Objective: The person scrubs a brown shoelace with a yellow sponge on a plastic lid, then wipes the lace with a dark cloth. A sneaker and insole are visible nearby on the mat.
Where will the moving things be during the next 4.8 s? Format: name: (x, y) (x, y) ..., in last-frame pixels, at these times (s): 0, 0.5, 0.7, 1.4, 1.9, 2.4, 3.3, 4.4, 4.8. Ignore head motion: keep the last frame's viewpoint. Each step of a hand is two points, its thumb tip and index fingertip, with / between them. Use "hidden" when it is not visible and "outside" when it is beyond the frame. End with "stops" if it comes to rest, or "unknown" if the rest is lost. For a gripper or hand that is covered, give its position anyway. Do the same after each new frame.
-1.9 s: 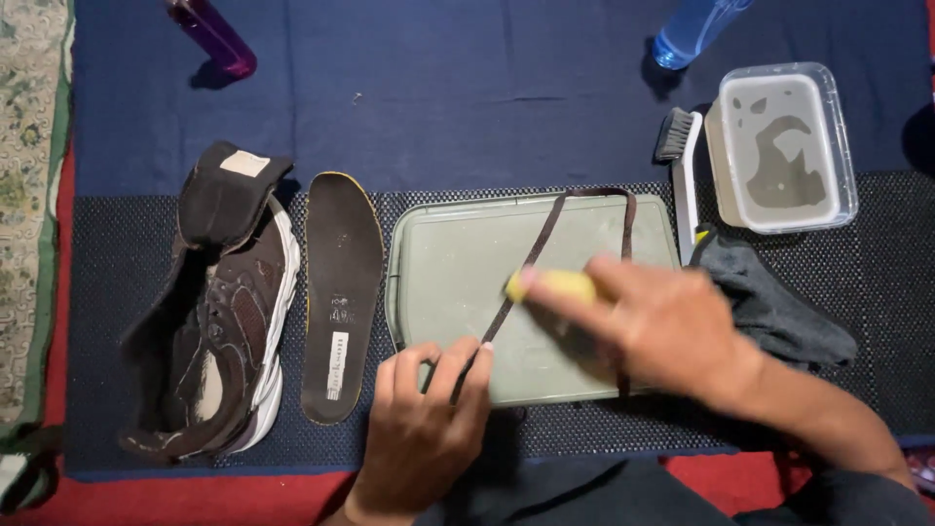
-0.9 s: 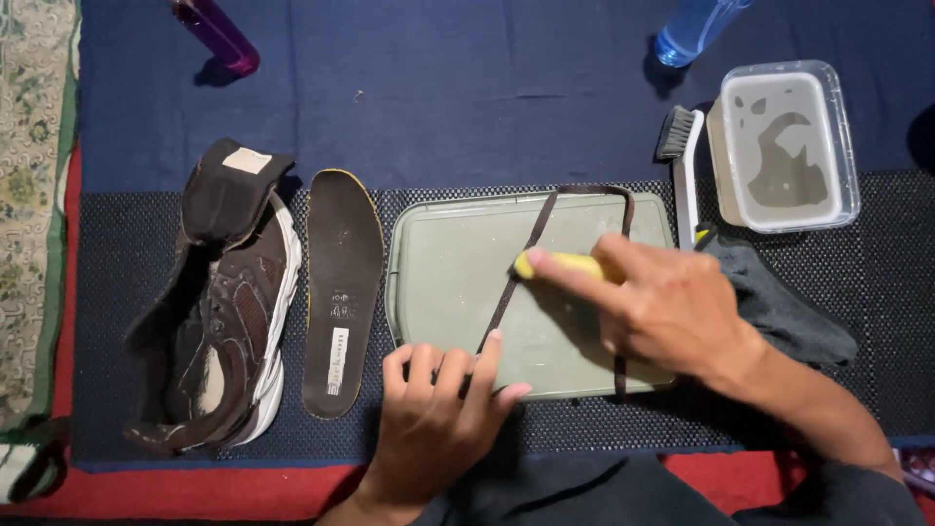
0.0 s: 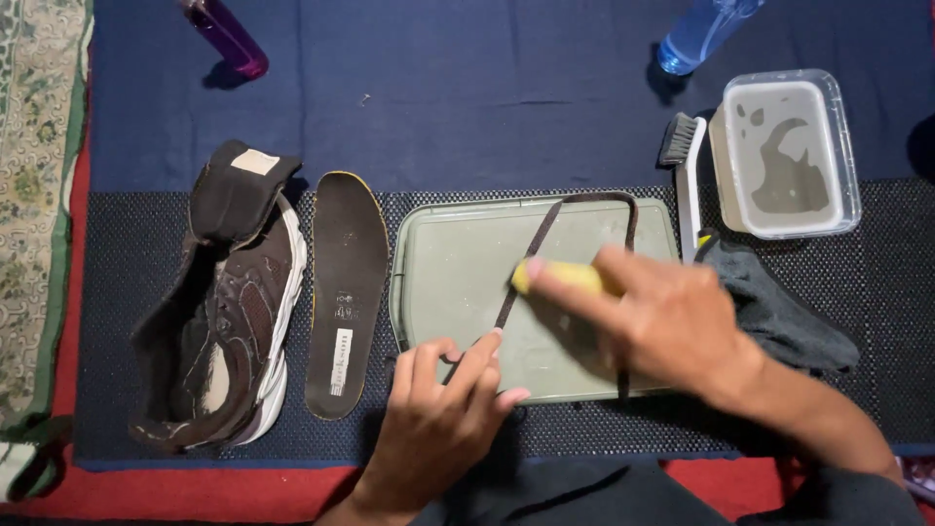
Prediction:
yellow scrub brush: (567, 278) (581, 257) (578, 254) (568, 297) (608, 192) (616, 197) (566, 309) (594, 266) (574, 297)
brown shoelace: (542, 234) (549, 224) (549, 219) (544, 235) (538, 240) (576, 253) (567, 252) (581, 227) (564, 239)
left hand: (527, 396)/(489, 366) (535, 395)/(491, 381) (535, 395)/(511, 336) (529, 384)/(500, 333) (478, 354)/(486, 340) (471, 337)/(476, 344) (485, 378)/(487, 337) (531, 380)/(485, 378) (544, 377)/(509, 306)
right hand: (547, 310)/(530, 272) (595, 281)/(546, 248) (606, 275)/(544, 245) (587, 307)/(528, 291) (619, 206)/(610, 187) (634, 215)/(633, 193) (548, 330)/(529, 293) (622, 292)/(560, 253) (558, 326)/(535, 284)

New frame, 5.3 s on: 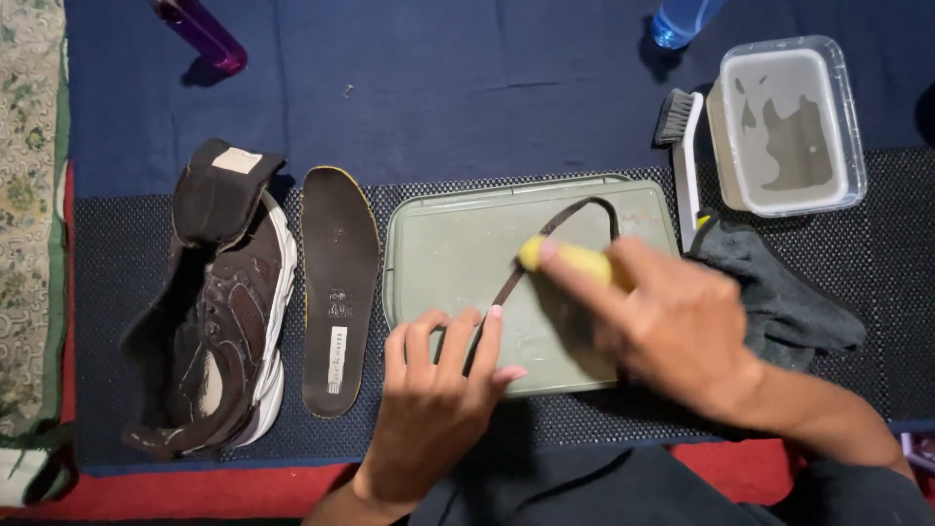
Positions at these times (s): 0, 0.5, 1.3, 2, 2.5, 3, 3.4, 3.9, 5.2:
yellow scrub brush: (579, 260) (601, 221) (604, 212) (598, 209) (635, 221) (568, 260) (630, 203) (606, 176) (611, 227)
brown shoelace: (554, 224) (528, 249) (528, 242) (523, 241) (560, 249) (554, 216) (539, 239) (539, 237) (533, 252)
left hand: (523, 377)/(493, 314) (505, 381)/(477, 327) (481, 357)/(460, 364) (493, 298)/(472, 320) (452, 315)/(482, 319) (491, 304)/(498, 308) (453, 308)/(471, 298) (480, 297)/(491, 293) (499, 345)/(486, 323)
right hand: (598, 285)/(543, 254) (624, 243)/(566, 208) (624, 232)/(574, 201) (626, 236)/(612, 201) (657, 178)/(646, 184) (623, 284)/(572, 245) (618, 232)/(637, 175) (635, 182)/(616, 163) (605, 256)/(566, 226)

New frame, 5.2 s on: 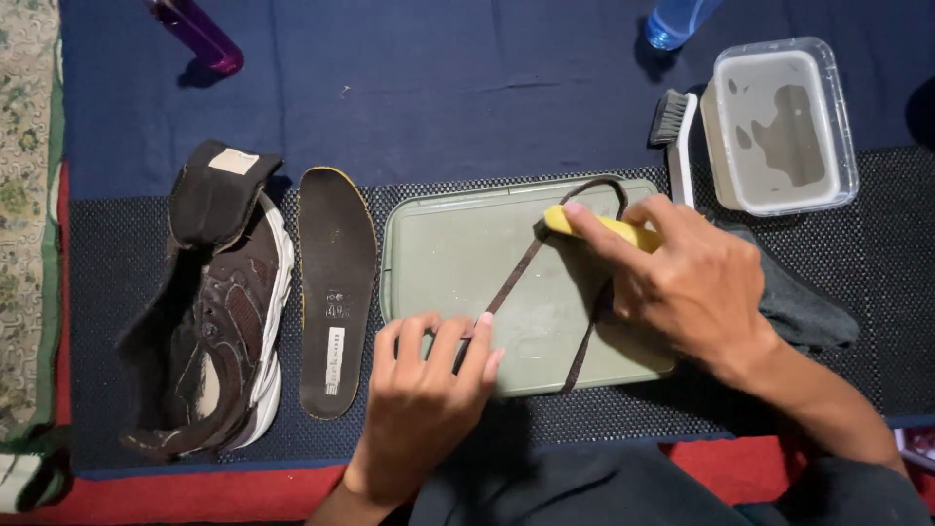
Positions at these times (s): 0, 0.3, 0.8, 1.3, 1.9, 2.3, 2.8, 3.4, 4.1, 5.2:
yellow scrub brush: (608, 228) (611, 221) (568, 280) (590, 235) (572, 275) (574, 265) (584, 244) (576, 257) (593, 230) (616, 157)
brown shoelace: (530, 253) (531, 250) (538, 236) (518, 256) (531, 235) (535, 228) (514, 260) (535, 222) (523, 244) (580, 228)
left hand: (497, 345)/(484, 324) (503, 363)/(462, 370) (519, 350)/(482, 353) (526, 332)/(495, 294) (497, 342)/(480, 314) (486, 352)/(476, 320) (483, 356)/(471, 326) (484, 351)/(471, 324) (448, 327)/(465, 328) (433, 321)/(458, 343)
right hand: (602, 257)/(563, 227) (634, 234)/(574, 198) (616, 299)/(532, 265) (617, 245)/(556, 216) (603, 270)/(543, 249) (601, 273)/(543, 253) (589, 253)/(553, 234) (603, 250)/(551, 229) (576, 261)/(593, 182) (691, 175)/(629, 152)

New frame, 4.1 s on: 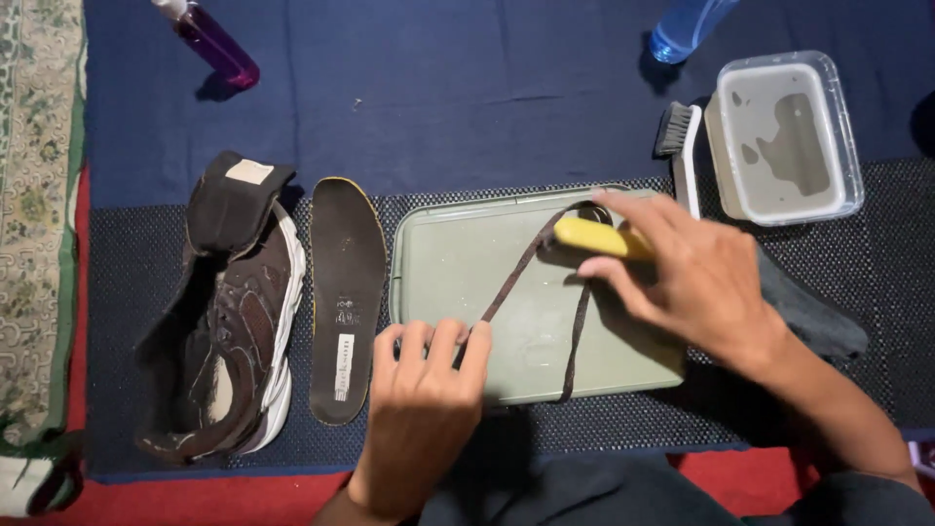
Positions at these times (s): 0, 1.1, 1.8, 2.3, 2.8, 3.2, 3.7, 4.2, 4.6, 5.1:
yellow scrub brush: (599, 238) (621, 166) (563, 319) (608, 267) (608, 267) (590, 286) (605, 248) (570, 278) (591, 252) (597, 225)
brown shoelace: (530, 251) (586, 236) (584, 237) (590, 229) (587, 220) (585, 225) (535, 258) (544, 243) (519, 268) (529, 254)
left hand: (457, 333)/(473, 334) (442, 327)/(466, 348) (487, 348)/(499, 325) (495, 360)/(479, 366) (508, 343)/(536, 318) (523, 327)/(510, 302) (511, 347)/(490, 355) (541, 388)/(511, 318) (538, 377)/(493, 320) (547, 382)/(485, 355)
right hand: (582, 269)/(599, 191) (695, 184)/(633, 161) (614, 341)/(529, 305) (641, 301)/(576, 250) (644, 300)/(580, 252) (621, 321)/(557, 273) (637, 278)/(577, 229) (598, 294)/(541, 269) (630, 266)/(559, 240) (611, 241)/(563, 212)

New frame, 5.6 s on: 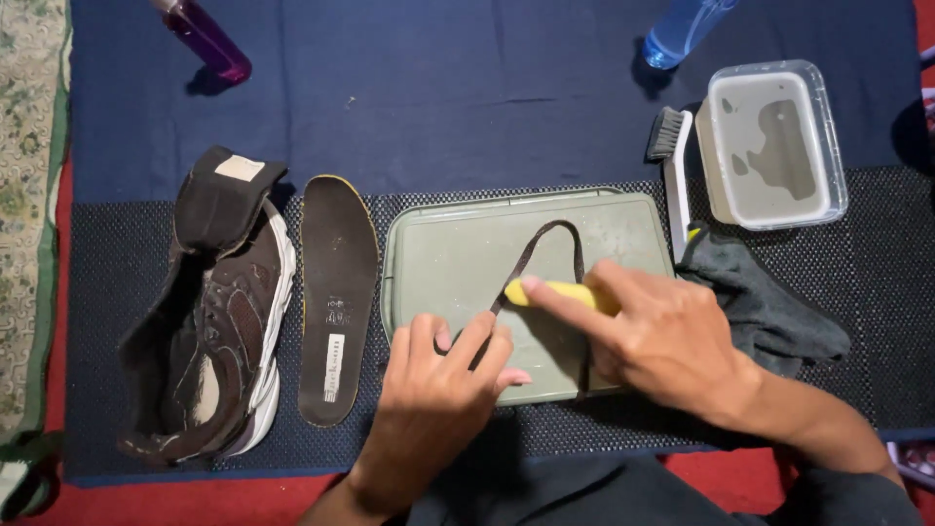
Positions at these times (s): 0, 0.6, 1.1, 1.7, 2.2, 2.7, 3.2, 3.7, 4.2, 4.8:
yellow scrub brush: (562, 295) (559, 282) (582, 247) (583, 242) (573, 236) (594, 264) (602, 228) (566, 248) (563, 277) (572, 252)
brown shoelace: (530, 245) (529, 239) (519, 261) (518, 262) (517, 257) (541, 260) (539, 253) (548, 213) (537, 229) (536, 224)
left hand: (545, 378)/(488, 348) (535, 366)/(492, 300) (526, 375)/(493, 307) (533, 376)/(494, 311) (510, 309)/(490, 312) (489, 303)/(484, 315) (453, 305)/(463, 283) (483, 320)/(491, 304) (477, 366)/(485, 343) (506, 382)/(475, 391)
right hand: (602, 313)/(531, 284) (589, 298)/(526, 270) (605, 265)/(554, 234) (602, 260)/(555, 229) (560, 267)/(588, 220) (618, 282)/(611, 228) (649, 229)/(634, 206) (584, 283)/(556, 223) (583, 290)/(533, 268) (610, 265)/(544, 243)

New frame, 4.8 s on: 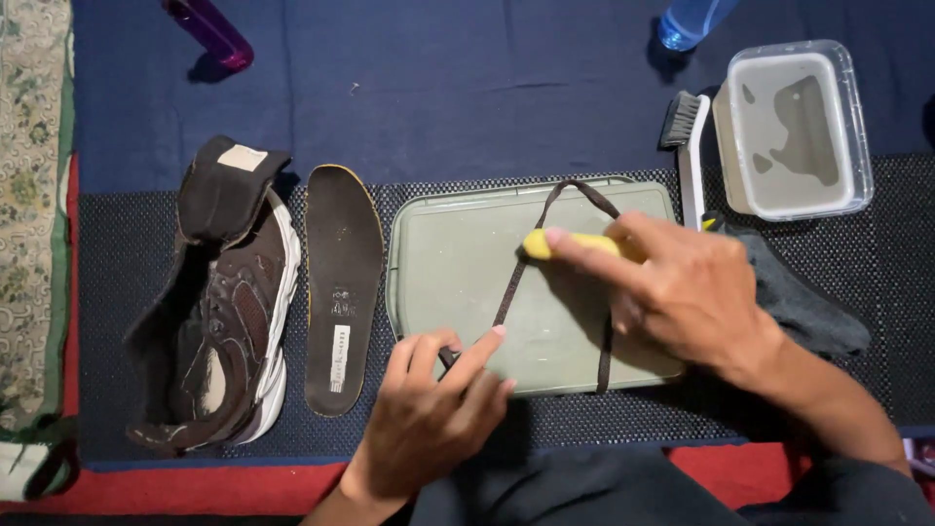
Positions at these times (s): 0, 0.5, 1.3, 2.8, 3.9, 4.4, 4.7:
yellow scrub brush: (581, 245) (565, 275) (627, 188) (627, 154) (566, 306) (586, 261) (585, 273)
brown shoelace: (544, 216) (538, 227) (534, 237) (557, 237) (548, 232) (548, 223) (555, 218)
left hand: (512, 379)/(481, 388) (507, 400)/(462, 409) (497, 379)/(463, 390) (473, 314)/(493, 310) (475, 360)/(485, 341) (476, 359)/(483, 348) (467, 362)/(493, 341)
right hand: (622, 259)/(553, 236) (560, 301)/(533, 268) (607, 226)/(616, 165) (643, 181)/(623, 120) (582, 333)/(535, 305) (589, 294)/(554, 257) (593, 302)/(554, 269)

